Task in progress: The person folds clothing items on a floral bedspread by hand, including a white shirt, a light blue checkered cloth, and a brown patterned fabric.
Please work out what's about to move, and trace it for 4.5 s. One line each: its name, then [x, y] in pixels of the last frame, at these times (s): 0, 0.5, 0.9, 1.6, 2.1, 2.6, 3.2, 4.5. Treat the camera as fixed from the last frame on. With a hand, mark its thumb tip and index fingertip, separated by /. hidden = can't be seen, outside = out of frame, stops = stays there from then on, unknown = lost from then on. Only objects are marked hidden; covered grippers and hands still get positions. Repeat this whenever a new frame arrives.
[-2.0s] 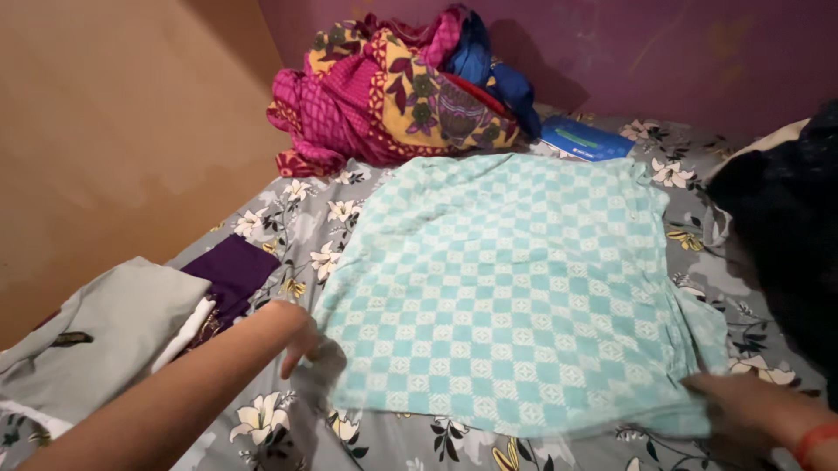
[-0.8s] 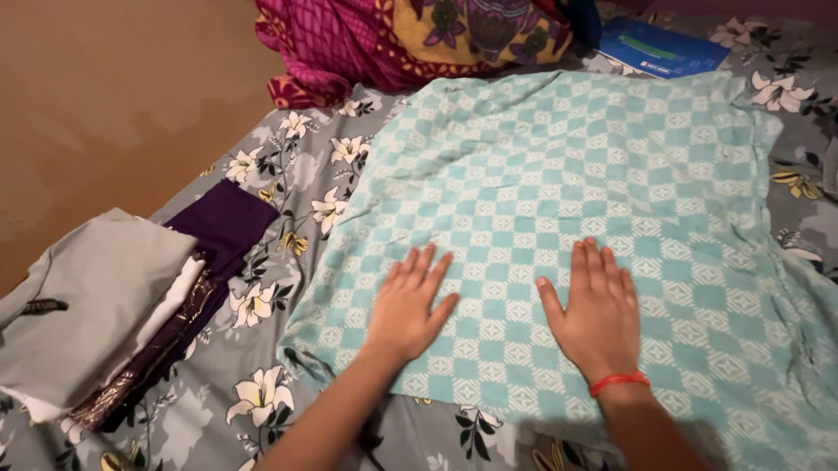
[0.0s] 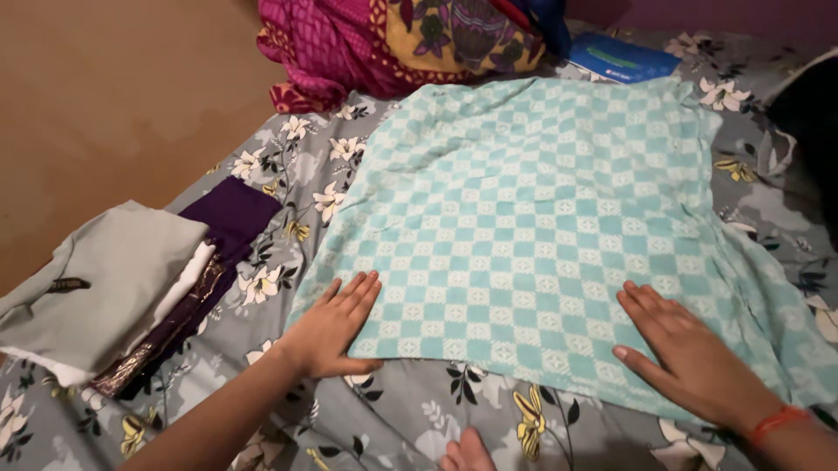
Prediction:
light blue checkered cloth: [534, 233] [534, 233] [534, 229] [519, 230] [518, 241] [506, 203] [519, 176] [524, 170]
left hand: [378, 366]/[373, 280] [324, 333]/[370, 282] [328, 301]/[366, 281] [294, 280]/[306, 278] [300, 221]/[311, 225] [334, 98]/[345, 91] [420, 85]/[415, 73] [397, 229]/[389, 177]
right hand: [621, 350]/[623, 288] [723, 443]/[649, 337] [750, 417]/[651, 339] [741, 344]/[709, 327] [739, 254]/[716, 241] [701, 81]/[681, 69] [615, 77]/[625, 56] [583, 202]/[599, 165]

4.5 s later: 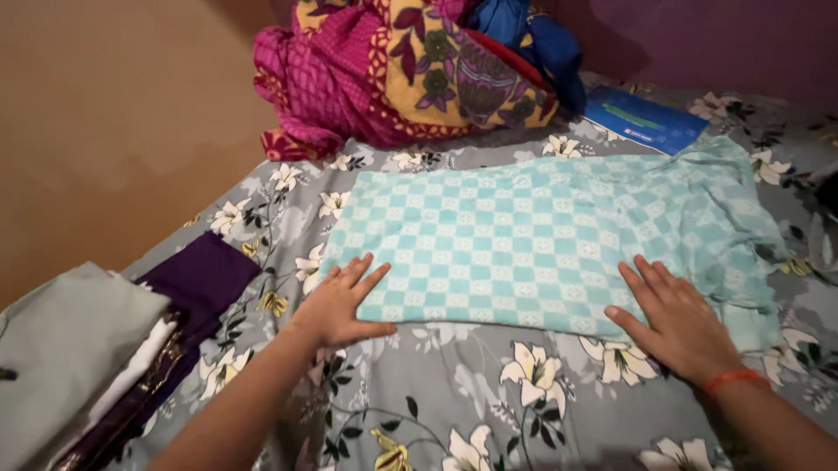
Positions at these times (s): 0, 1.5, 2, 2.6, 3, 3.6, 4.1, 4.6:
light blue checkered cloth: [537, 246] [530, 354] [531, 329] stops
left hand: [390, 331]/[384, 265] [313, 406]/[342, 385] [471, 329]/[462, 272] [448, 323]/[429, 248] [498, 356]/[477, 281] [566, 417]/[542, 343] [608, 462]/[595, 385] [606, 465]/[596, 388]
right hand: [615, 311]/[631, 263] outside/[694, 454] [464, 320]/[465, 280] [629, 245]/[639, 217] [530, 371]/[527, 321] [642, 390]/[668, 346] [758, 450]/outside [802, 470]/[836, 434]

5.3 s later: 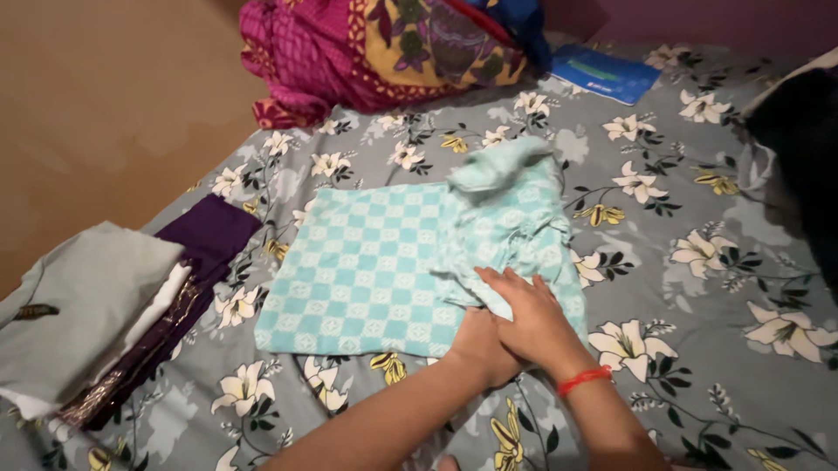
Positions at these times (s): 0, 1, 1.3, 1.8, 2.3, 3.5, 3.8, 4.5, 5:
light blue checkered cloth: [426, 262] [425, 267] [420, 265] [426, 267] [424, 270] [529, 281] [542, 291] stops
left hand: [535, 355]/[520, 345] [494, 244]/[500, 226] [437, 262]/[436, 248] [483, 273]/[477, 246] [481, 298]/[479, 257] [536, 334]/[555, 286] [494, 296]/[495, 251] [458, 296]/[449, 255] [459, 302]/[450, 260]
right hand: [492, 318]/[480, 270] [500, 254]/[511, 223] [512, 234]/[514, 222] [481, 266]/[495, 228] [499, 273]/[557, 243] [604, 249]/[638, 208] [519, 265]/[547, 226] [531, 306]/[548, 269] [652, 324]/[699, 282]

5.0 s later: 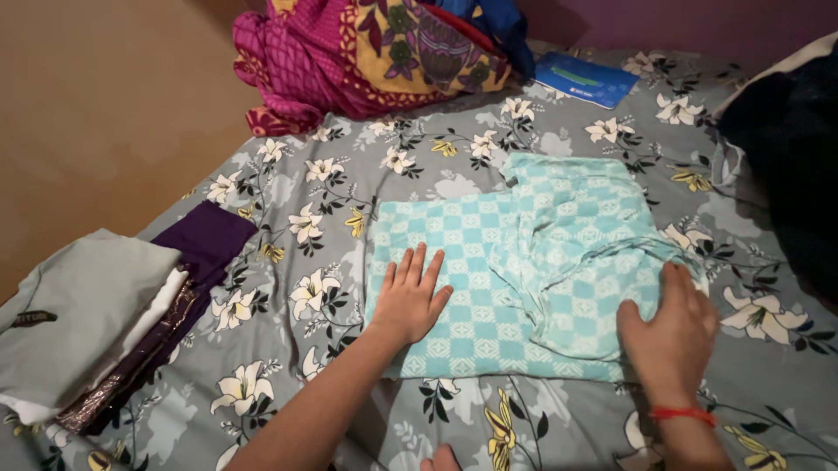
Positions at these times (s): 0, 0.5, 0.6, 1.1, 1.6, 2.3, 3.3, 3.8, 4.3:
light blue checkered cloth: [526, 277] [525, 281] [526, 282] [490, 269] [432, 266] [411, 274] [422, 270] stops
left hand: [447, 290]/[437, 250] [445, 296]/[433, 258] [444, 292]/[432, 267] [449, 244]/[474, 257] [393, 242]/[415, 246] [354, 259]/[369, 265] [428, 261]/[411, 214] [390, 293]/[392, 260] [341, 328]/[367, 271]
right hand: [627, 301]/[669, 261] [656, 326]/[716, 338] [655, 325]/[682, 342] [570, 277]/[591, 243] [416, 351]/[385, 293] [443, 308]/[454, 280] [421, 247]/[430, 208] [467, 280]/[454, 253] [499, 306]/[481, 274]

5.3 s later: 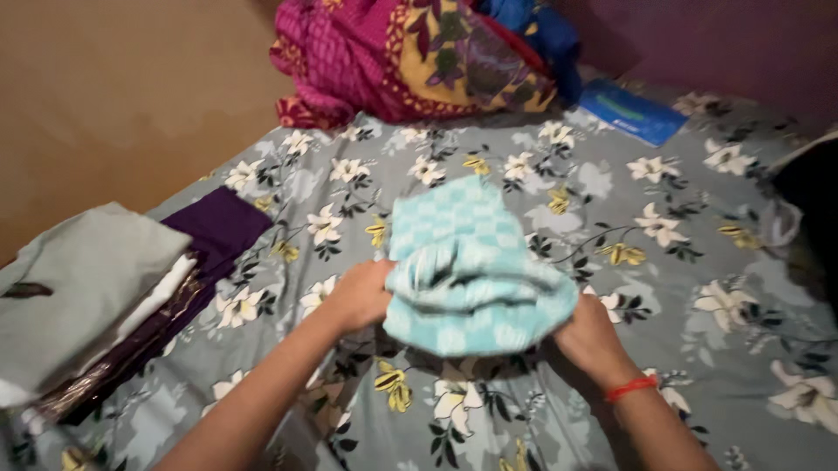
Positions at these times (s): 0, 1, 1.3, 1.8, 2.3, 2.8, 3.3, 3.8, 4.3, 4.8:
light blue checkered cloth: [469, 275] [463, 340] [472, 329] [509, 35] [493, 306] [494, 311] [490, 314] [490, 314] [469, 313] [477, 301]
left hand: [412, 301]/[409, 283] [399, 296]/[413, 318] [430, 294]/[442, 304] [435, 10]/outside [458, 292]/[457, 295] [471, 275]/[409, 220] [493, 269]/[477, 240] [492, 278]/[480, 251] [402, 244]/[396, 253] [423, 275]/[429, 289]
right hand: [530, 316]/[529, 294] [528, 316]/[522, 328] [526, 295]/[515, 305] [615, 12]/[594, 13] [553, 294]/[540, 299] [543, 276]/[588, 230] [501, 263]/[513, 246] [505, 270]/[518, 254] [521, 307]/[555, 307] [534, 260]/[540, 241]

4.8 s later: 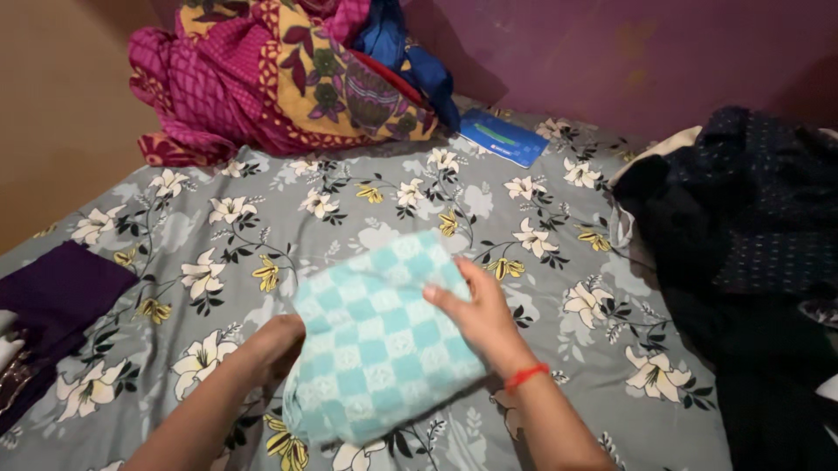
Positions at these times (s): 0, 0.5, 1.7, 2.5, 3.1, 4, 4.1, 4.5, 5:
light blue checkered cloth: [382, 338] [385, 351] [389, 357] [441, 348] [447, 354] [224, 303] [160, 296] outside outside
left hand: [326, 317]/[333, 332] [317, 285]/[347, 307] [343, 314]/[338, 312] [382, 308]/[389, 318] [433, 356]/[427, 338] [188, 310]/[219, 302] [129, 304]/[160, 289] outside outside
right hand: [428, 292]/[433, 271] [429, 336]/[446, 311] [461, 339]/[452, 351] [502, 305]/[489, 322] [509, 314]/[492, 327] [293, 283]/[298, 302] [239, 277]/[249, 292] outside/[16, 263] outside

